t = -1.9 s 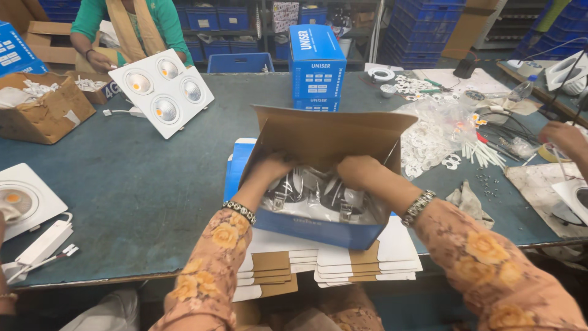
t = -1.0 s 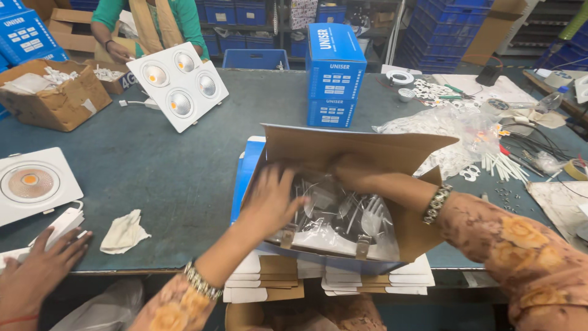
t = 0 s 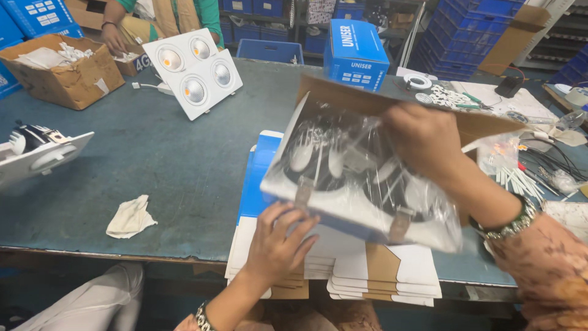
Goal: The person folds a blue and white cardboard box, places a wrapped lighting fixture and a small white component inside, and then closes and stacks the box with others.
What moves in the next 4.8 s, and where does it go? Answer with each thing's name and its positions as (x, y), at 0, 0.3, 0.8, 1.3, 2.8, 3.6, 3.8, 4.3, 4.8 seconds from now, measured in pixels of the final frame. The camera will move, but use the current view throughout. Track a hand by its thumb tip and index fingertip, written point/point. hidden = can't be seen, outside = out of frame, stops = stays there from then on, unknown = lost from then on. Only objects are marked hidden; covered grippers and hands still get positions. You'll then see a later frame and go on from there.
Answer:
blue and white UNISER cardboard box: (367, 170) (359, 194) (361, 191) (373, 215) (382, 196) (379, 225) (386, 206) stops
twin light fixture in clear plastic bag: (358, 179) (359, 160) (380, 140) (400, 150) (386, 192) (530, 181) (568, 173) (428, 196) (327, 323)
left hand: (315, 237)/(315, 217) (325, 223)/(313, 182) (334, 203)/(331, 179) (341, 243)/(335, 229) (332, 244)/(342, 230) (345, 234)/(335, 203) (358, 263)/(324, 208) outside outside
right hand: (389, 128)/(383, 121) (390, 108)/(387, 102) (411, 74)/(410, 71) (416, 74)/(416, 70) (356, 209)/(350, 197) (584, 228)/outside outside (443, 193)/(435, 169) (369, 225)/(357, 208)

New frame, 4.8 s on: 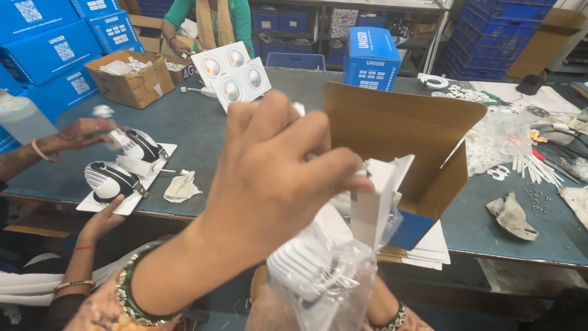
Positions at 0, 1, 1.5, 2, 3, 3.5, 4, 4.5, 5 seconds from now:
twin light fixture in clear plastic bag: (335, 244) (341, 274) (339, 287) (316, 291) (326, 310) (313, 299) (298, 295) (290, 305) (287, 306)
left hand: (361, 195)/(338, 179) (401, 205)/(385, 200) (307, 258)/(316, 240) (276, 291)/(286, 277) (296, 313)/(291, 290) (280, 278)/(283, 274) (261, 266)/(262, 262) (267, 283)/(266, 279) (284, 278)/(280, 285)
right hand: (375, 191)/(366, 180) (341, 242)/(326, 237) (339, 255)/(323, 254) (343, 252)/(325, 254) (349, 265)/(336, 269) (343, 250)/(322, 255) (336, 248)/(330, 263) (318, 268)/(303, 271) (317, 300)/(306, 296)

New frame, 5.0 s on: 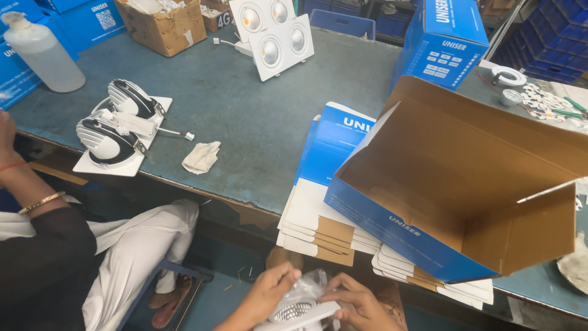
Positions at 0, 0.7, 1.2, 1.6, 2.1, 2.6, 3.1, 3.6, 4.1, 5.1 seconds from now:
twin light fixture in clear plastic bag: (299, 311) (295, 306) (302, 300) (317, 315) (307, 309) (308, 282) (283, 273) (278, 274) (279, 275) (307, 306)
left hand: (299, 278)/(293, 284) (254, 314)/(251, 299) (263, 319)/(261, 312) (275, 310)/(270, 307) (257, 292)/(257, 291) (281, 251)/(283, 245) (247, 244)/(254, 243) (244, 239)/(252, 237) (247, 246)/(241, 236) outside
right hand: (335, 314)/(321, 303) (335, 317)/(334, 307) (345, 310)/(345, 307) (365, 278)/(364, 273) (356, 266)/(327, 270) (343, 226)/(332, 246) (352, 301)/(348, 283) (324, 293)/(322, 281) (392, 295)/(389, 277) (394, 276)/(394, 259)

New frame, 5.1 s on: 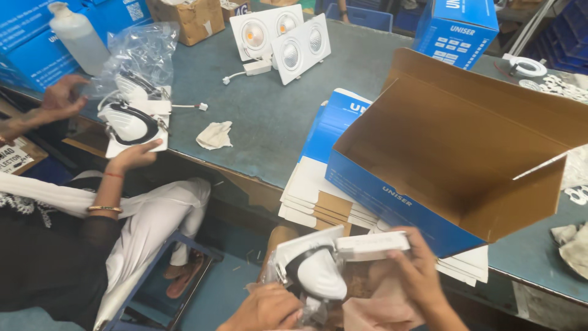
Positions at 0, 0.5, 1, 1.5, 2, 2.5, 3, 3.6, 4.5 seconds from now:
twin light fixture in clear plastic bag: (308, 274) (291, 237) (294, 249) (288, 246) (294, 245) (291, 246) (289, 247) (296, 248) (298, 250)
left hand: (297, 315)/(293, 310) (296, 279)/(299, 266) (306, 270)/(318, 260) (302, 287)/(306, 283) (298, 288)/(295, 284) (285, 257)/(281, 252) (278, 241)/(276, 239) (310, 262)/(301, 255) (309, 271)/(306, 265)
right hand: (390, 249)/(391, 233) (359, 239)/(365, 222) (352, 252)/(345, 230) (304, 267)/(291, 242) (297, 267)/(296, 243) (306, 264)/(292, 246) (369, 284)/(356, 269) (398, 281)/(381, 253) (324, 255)/(318, 241)

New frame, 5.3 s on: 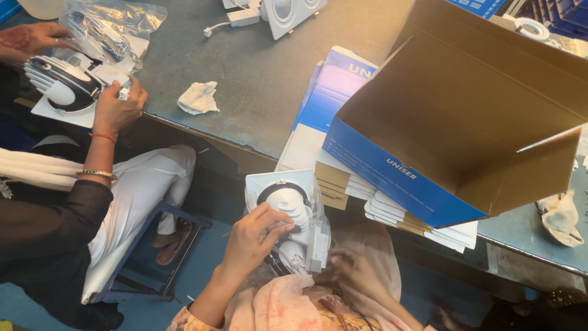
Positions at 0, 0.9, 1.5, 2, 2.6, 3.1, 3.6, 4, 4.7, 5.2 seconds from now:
blue and white UNISER cardboard box: (456, 120) (456, 120) (456, 120) (456, 120) (456, 120) (456, 120) (432, 139) (453, 140) (441, 144) (427, 139)
twin light fixture in clear plastic bag: (289, 222) (289, 222) (292, 221) (334, 247) (415, 279) (568, 203) (469, 139) (436, 142) (417, 153) (398, 154)
left hand: (290, 228)/(287, 221) (277, 188)/(275, 184) (322, 229)/(319, 230) (371, 230)/(370, 220) outside (463, 50)/outside (353, 102)/(352, 95) (353, 111)/(359, 95) (360, 118)/(358, 86) (486, 205)/(476, 181)
right hand: (333, 255)/(329, 249) (312, 216)/(321, 200) (319, 218)/(324, 191) (383, 241)/(359, 212) (503, 295)/(475, 263) outside (545, 167)/(536, 149) (511, 156)/(497, 150) (493, 190)/(551, 160) (537, 171)/(525, 162)

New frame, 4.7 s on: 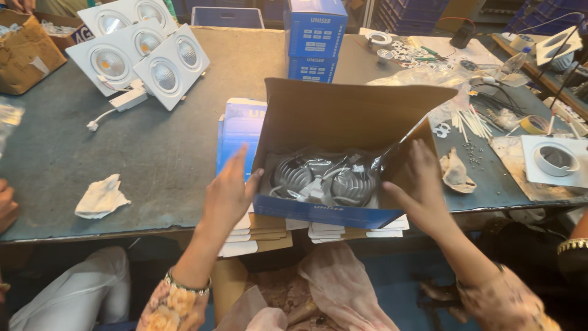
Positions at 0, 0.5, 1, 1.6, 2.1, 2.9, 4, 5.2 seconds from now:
blue and white UNISER cardboard box: (340, 161) (334, 155) (347, 156) (333, 158) (334, 166) (331, 180) (328, 183) (335, 179)
twin light fixture in clear plastic bag: (322, 180) (313, 180) (336, 178) (336, 178) (336, 178) hidden hidden hidden
left hand: (262, 168)/(249, 141) (396, 194)/(381, 177) (359, 128)/(357, 125) (251, 72)/(246, 53) (296, 150)/(275, 120) (277, 181)/(278, 156) (301, 208)/(308, 180) (285, 200)/(298, 174)
right hand: (391, 185)/(417, 146) (419, 152)/(408, 147) (417, 154)/(419, 117) (370, 164)/(396, 133) (370, 159)/(394, 133) (397, 200)/(389, 174) (368, 226)/(355, 183) (373, 212)/(367, 176)

